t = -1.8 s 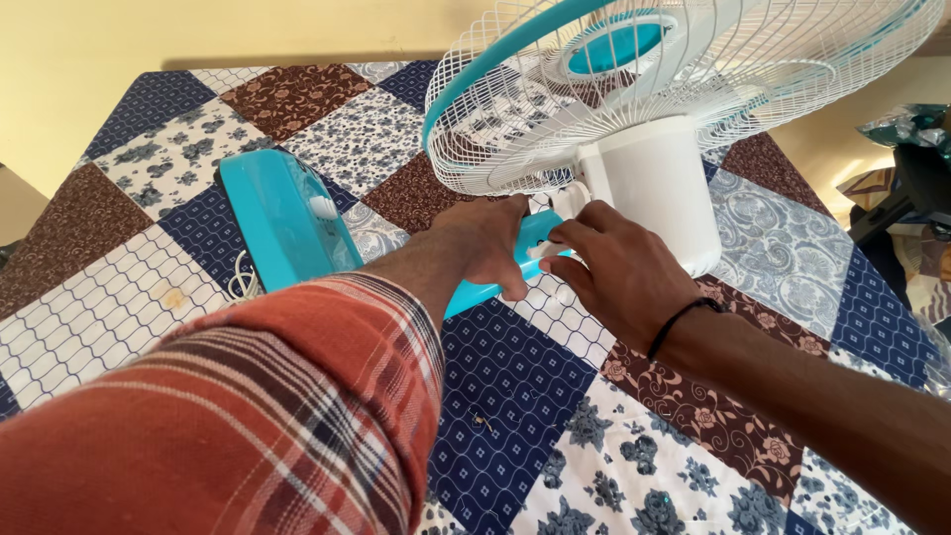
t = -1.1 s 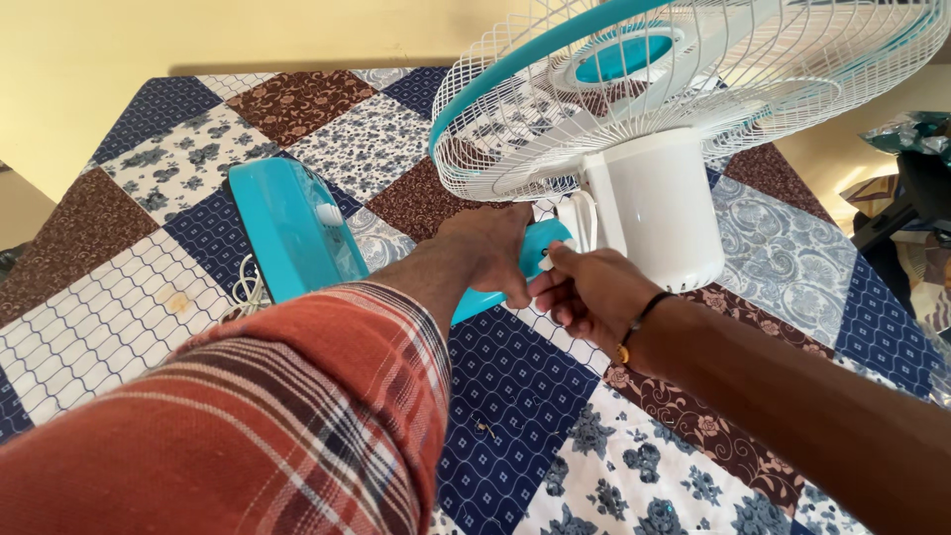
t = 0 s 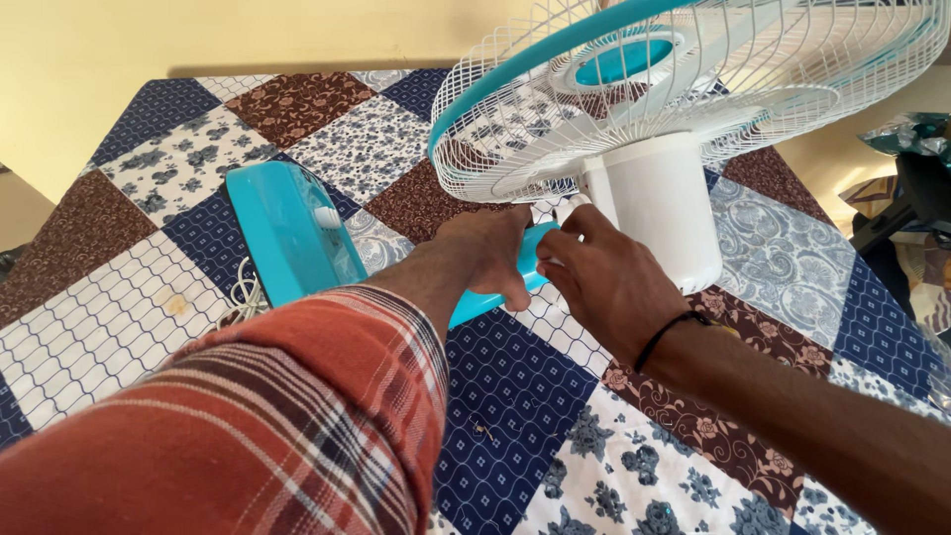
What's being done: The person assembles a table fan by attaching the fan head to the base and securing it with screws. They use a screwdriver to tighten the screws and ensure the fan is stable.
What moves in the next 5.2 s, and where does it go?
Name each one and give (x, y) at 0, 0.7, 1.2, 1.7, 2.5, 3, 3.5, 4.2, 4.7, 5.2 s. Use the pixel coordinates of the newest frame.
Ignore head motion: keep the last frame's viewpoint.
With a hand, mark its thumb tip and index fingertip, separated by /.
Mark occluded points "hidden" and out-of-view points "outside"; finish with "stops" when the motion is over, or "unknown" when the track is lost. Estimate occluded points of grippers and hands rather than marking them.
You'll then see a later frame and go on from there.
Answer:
teal and white table fan: (605, 184) (604, 184) (606, 185) (605, 188) (606, 189) (607, 186) (605, 186) (595, 168) (589, 170) (586, 170)
right hand: (545, 272)/(549, 261) (571, 232)/(590, 237) (579, 274)/(544, 265) (552, 256)/(560, 261) (554, 265)/(580, 297) (625, 216)/(635, 264) outside outside outside outside

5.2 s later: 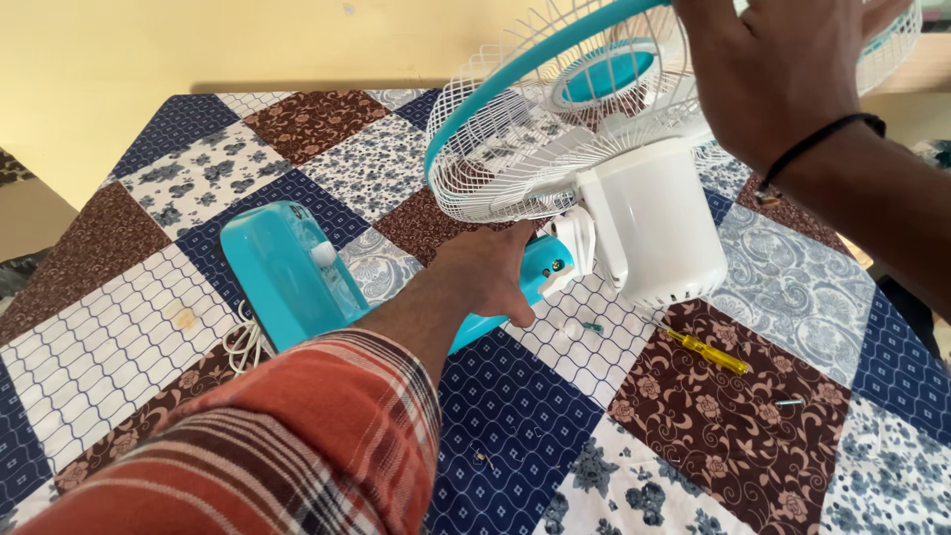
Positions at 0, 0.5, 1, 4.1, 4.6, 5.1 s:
teal and white table fan: (600, 198) (594, 195) (594, 191) (593, 180) stops
white wing knob screw: (559, 281) (563, 285) (565, 284) (538, 254) stops
left hand: (519, 326)/(521, 238) (526, 327)/(517, 254) (537, 324)/(517, 247) (497, 323)/(491, 262) stops
right hand: outside/(715, 16) (704, 20)/(700, 21) (687, 11)/(694, 30) unknown

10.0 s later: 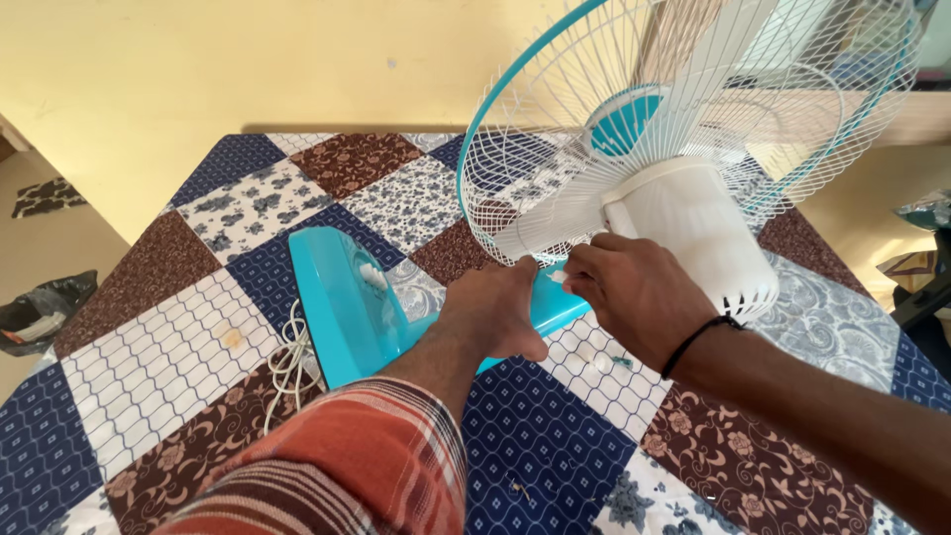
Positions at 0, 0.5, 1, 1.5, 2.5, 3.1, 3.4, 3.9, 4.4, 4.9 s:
right hand: (568, 282)/(577, 284) (566, 278)/(575, 269) (566, 272)/(562, 268) (593, 275)/(581, 247) (590, 282)/(608, 259) (559, 276)/(572, 277) (574, 257)/(594, 264) (576, 262)/(587, 242) (564, 281)/(589, 274) (572, 269)/(593, 256)

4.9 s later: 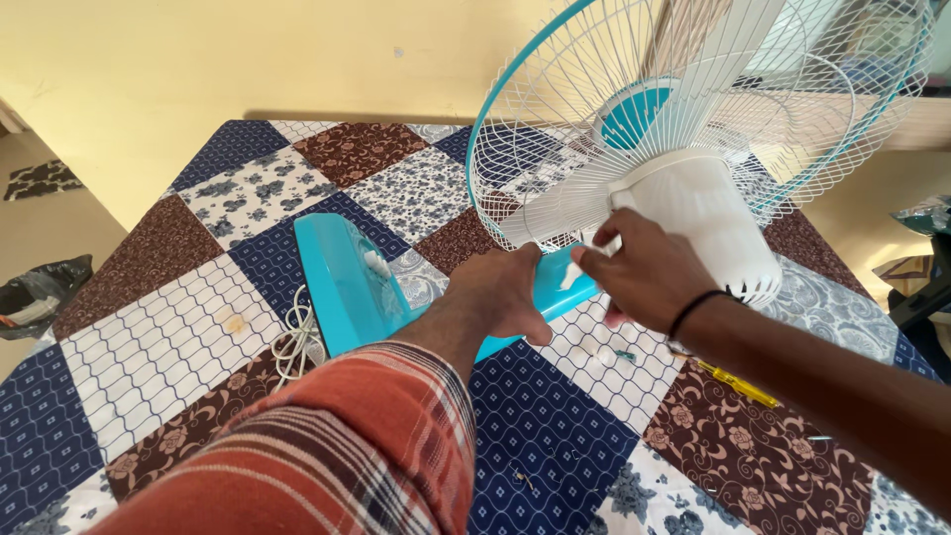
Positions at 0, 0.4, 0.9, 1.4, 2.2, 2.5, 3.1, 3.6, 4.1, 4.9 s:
white wing knob screw: (574, 269) (572, 269) (567, 265) (576, 267) (566, 254) (569, 255) (563, 265) (560, 254) (568, 251) (567, 262)
right hand: (580, 256)/(600, 244) (580, 291)/(544, 274) (563, 264)/(579, 268) (586, 244)/(602, 252) (572, 265)/(579, 250) (563, 264)/(559, 231) (564, 265)/(590, 242) (569, 262)/(564, 250) (557, 265)/(577, 262) (576, 268)/(560, 261)

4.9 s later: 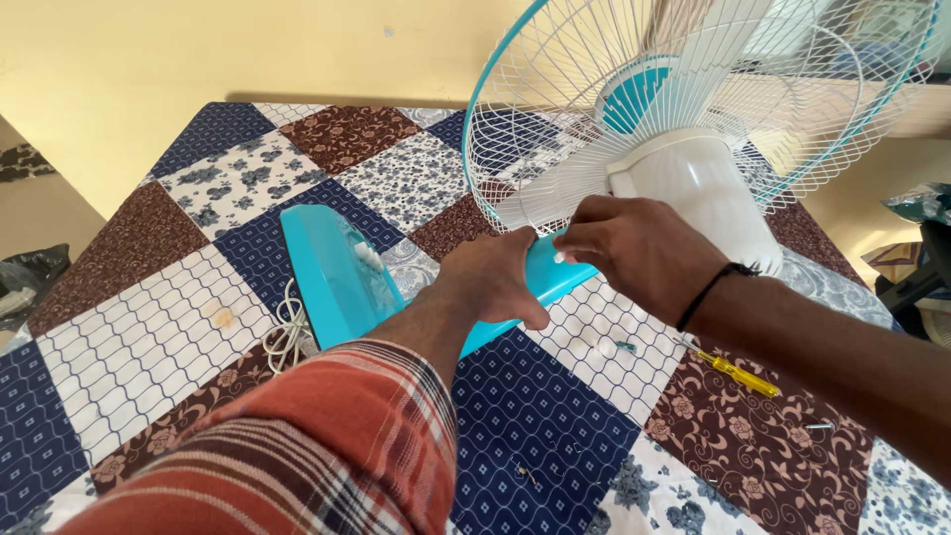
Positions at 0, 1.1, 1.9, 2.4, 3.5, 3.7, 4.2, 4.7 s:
white wing knob screw: (568, 253) (567, 252) (579, 261) (588, 260) (585, 258) (581, 255) stops
left hand: (530, 330)/(527, 258) (531, 329)/(525, 260) (546, 339)/(546, 268) (555, 342)/(556, 266) (552, 337)/(550, 263) (550, 336)/(549, 258) stops
right hand: (578, 259)/(561, 252) (656, 188)/(662, 191) (701, 200)/(730, 192) (712, 183)/(744, 186) (715, 179)/(735, 171) (710, 181)/(724, 162) (673, 181)/(689, 122) (611, 250)/(609, 196)

